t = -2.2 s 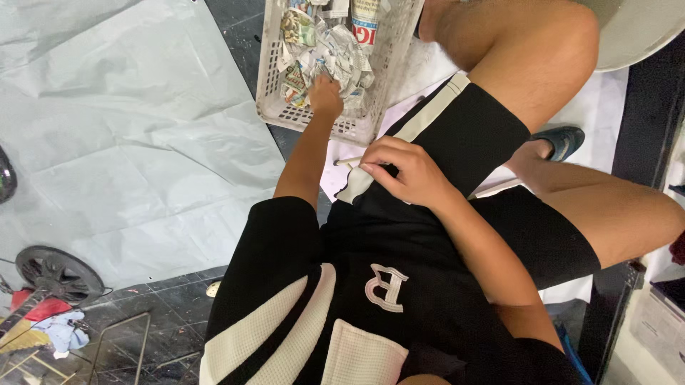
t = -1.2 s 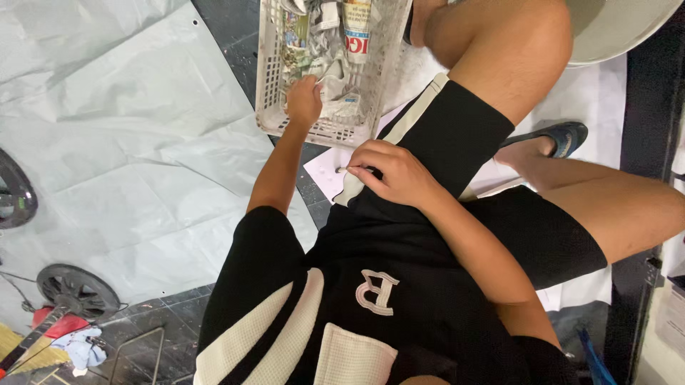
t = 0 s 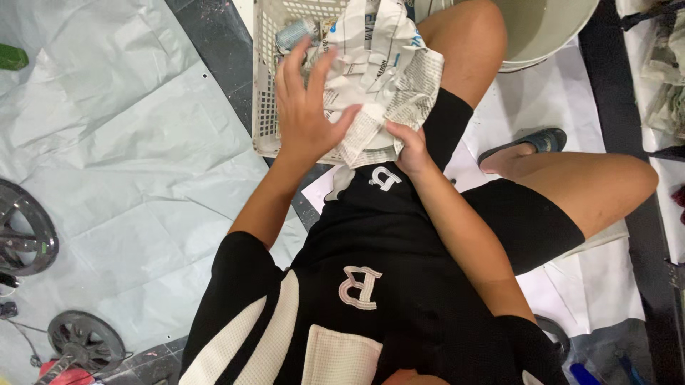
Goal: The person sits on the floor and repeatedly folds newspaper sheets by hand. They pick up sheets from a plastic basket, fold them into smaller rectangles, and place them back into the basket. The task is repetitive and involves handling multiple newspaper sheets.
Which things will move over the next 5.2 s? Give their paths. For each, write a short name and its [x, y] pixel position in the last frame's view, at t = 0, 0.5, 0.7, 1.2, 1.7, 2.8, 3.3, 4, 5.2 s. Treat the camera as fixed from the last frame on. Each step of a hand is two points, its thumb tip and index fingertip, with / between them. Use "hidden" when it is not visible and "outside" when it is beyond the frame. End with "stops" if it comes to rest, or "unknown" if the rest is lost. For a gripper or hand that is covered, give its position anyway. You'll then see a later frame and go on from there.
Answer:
printed newspaper sheet: [380, 83] [395, 69] [389, 66] [384, 57] [447, 88] [415, 122] [421, 133] [534, 209] [557, 181]
white bowl with blue pattern: hidden [374, 86] [378, 82] [363, 74] [318, 48] [333, 108] [330, 103] hidden hidden
left hand: [351, 108]/[328, 64] [294, 76]/[296, 64] [272, 84]/[276, 73] [330, 72]/[325, 87] [278, 47]/[287, 47] [323, 118]/[316, 110] [324, 114]/[319, 108] [549, 176]/[626, 159] [541, 149]/[556, 145]
right hand: [392, 126]/[382, 104] [406, 118]/[386, 111] [414, 118]/[397, 98] [392, 121]/[394, 100] [511, 85]/[515, 79] [462, 123]/[490, 92] [500, 127]/[510, 108] [578, 206]/[589, 194] [574, 241]/[584, 236]

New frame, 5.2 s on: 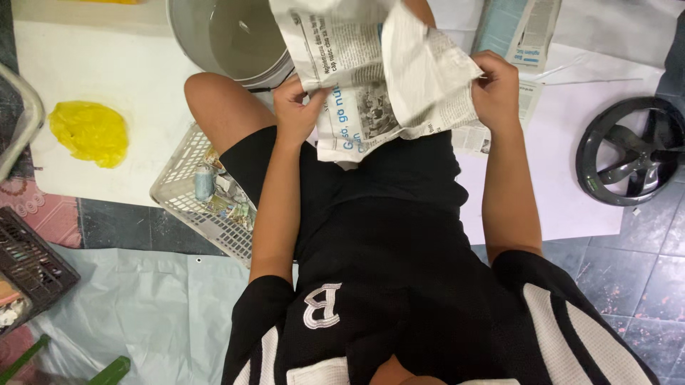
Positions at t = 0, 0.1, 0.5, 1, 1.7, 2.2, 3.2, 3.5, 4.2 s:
printed newspaper sheet: [375, 80] [378, 94] [388, 110] [385, 83] [387, 105] [386, 116] [396, 121] [399, 105] [414, 93]
left hand: [328, 89]/[328, 77] [328, 91]/[329, 81] [342, 105]/[338, 99] [339, 101]/[335, 96] [338, 116]/[325, 87] [415, 146]/[431, 111] [351, 115]/[390, 117] [295, 105]/[343, 104] [345, 78]/[350, 85]
right hand: [464, 77]/[460, 68] [461, 80]/[461, 73] [473, 73]/[466, 65] [435, 124]/[448, 90] [462, 144]/[466, 137] [457, 158]/[447, 143] [426, 65]/[435, 56] [449, 62]/[461, 35] [484, 52]/[480, 55]

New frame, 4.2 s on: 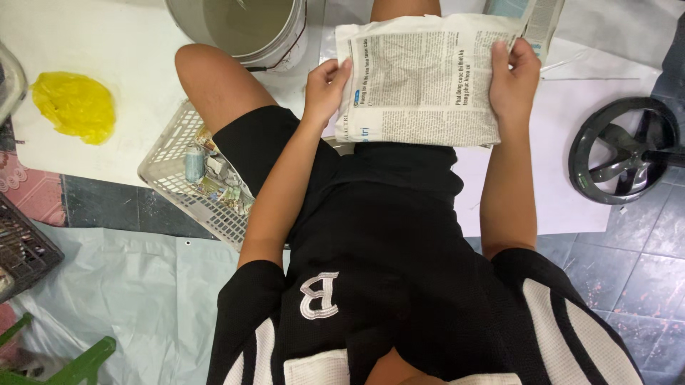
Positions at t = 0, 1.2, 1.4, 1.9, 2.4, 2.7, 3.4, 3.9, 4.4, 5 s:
printed newspaper sheet: [420, 83] [393, 62] [380, 77] [370, 78] [309, 66] [302, 65] [311, 81] [298, 62] [311, 77] [310, 77]
left hand: [347, 64]/[352, 72] [321, 67]/[318, 51] [331, 71]/[337, 60] [314, 72]/[315, 47] [254, 64]/[263, 56] [257, 67]/[257, 57] [261, 76]/[252, 58] [249, 68]/[249, 57] [256, 76]/[253, 64] [235, 80]/[250, 69]
right hand: [497, 42]/[492, 45] [466, 80]/[469, 68] [439, 107]/[455, 81] [409, 38]/[421, 3] [347, 30]/[347, 27] [342, 28]/[345, 17] [348, 45]/[355, 27] [350, 48]/[345, 27] [350, 29]/[346, 24] [336, 39]/[337, 25]

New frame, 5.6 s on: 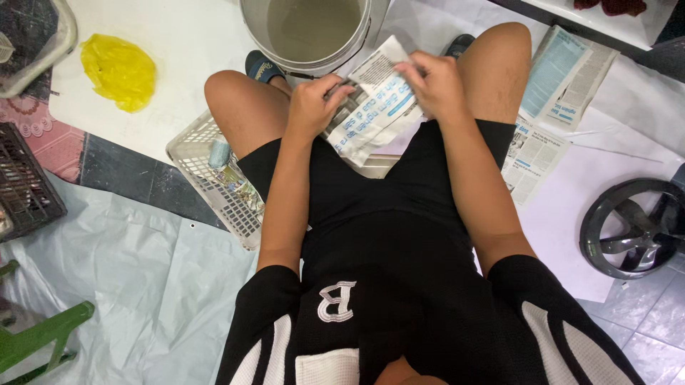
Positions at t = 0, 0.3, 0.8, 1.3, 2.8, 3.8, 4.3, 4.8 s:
printed newspaper sheet: [372, 104] [379, 99] [369, 68] [381, 90] [374, 102] [374, 81] [373, 99] [374, 98]
left hand: [352, 88]/[343, 84] [351, 96]/[339, 99] [350, 77]/[351, 71] [344, 87]/[348, 74] [353, 93]/[353, 95] [357, 89]/[359, 77] [347, 92]/[354, 96] [350, 108]/[359, 102]
right hand: [396, 66]/[403, 70] [408, 61]/[411, 63] [388, 79]/[396, 59] [397, 74]/[398, 64] [391, 75]/[392, 75] [387, 79]/[386, 67] [394, 87]/[381, 89] [384, 87]/[378, 78]

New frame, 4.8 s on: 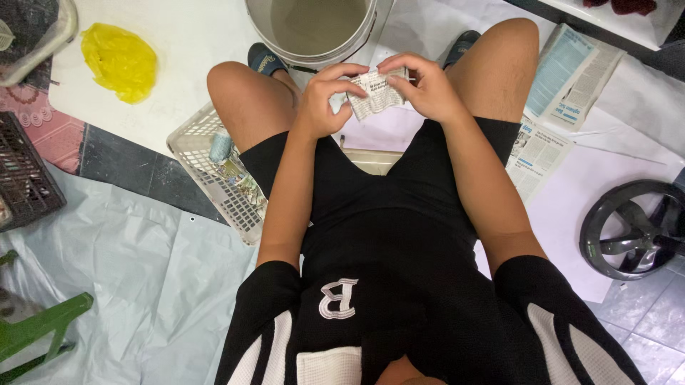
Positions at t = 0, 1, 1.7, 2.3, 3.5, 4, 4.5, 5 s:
printed newspaper sheet: [377, 92] [383, 100] [379, 72] [416, 78] hidden hidden hidden hidden
left hand: [351, 102]/[361, 96] [379, 94]/[377, 88] [370, 71]/[369, 73] [397, 78]/[394, 79] [464, 33]/outside [389, 39]/[385, 11] [171, 204]/[159, 195] [232, 214]/[228, 211]
right hand: [387, 80]/[381, 71] [391, 71]/[393, 78] [387, 69]/[387, 60] [443, 66]/[443, 57] outside outside [196, 213]/[178, 206] [215, 257]/[209, 255]

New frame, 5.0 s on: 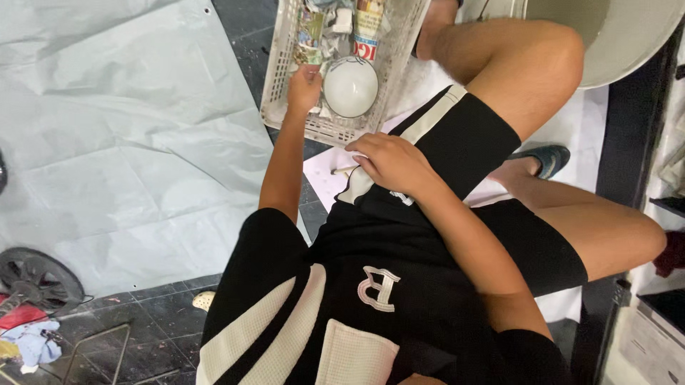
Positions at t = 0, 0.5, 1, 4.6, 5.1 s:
white bowl with blue pattern: [350, 87] [358, 79] [476, 40] hidden hidden
left hand: [320, 75]/[317, 66] [335, 75]/[324, 63] [437, 74]/[450, 43] unknown
right hand: [358, 160]/[351, 149] [369, 162]/[364, 149] [493, 202]/[527, 163] [519, 262]/[532, 262] [632, 308]/[636, 299]

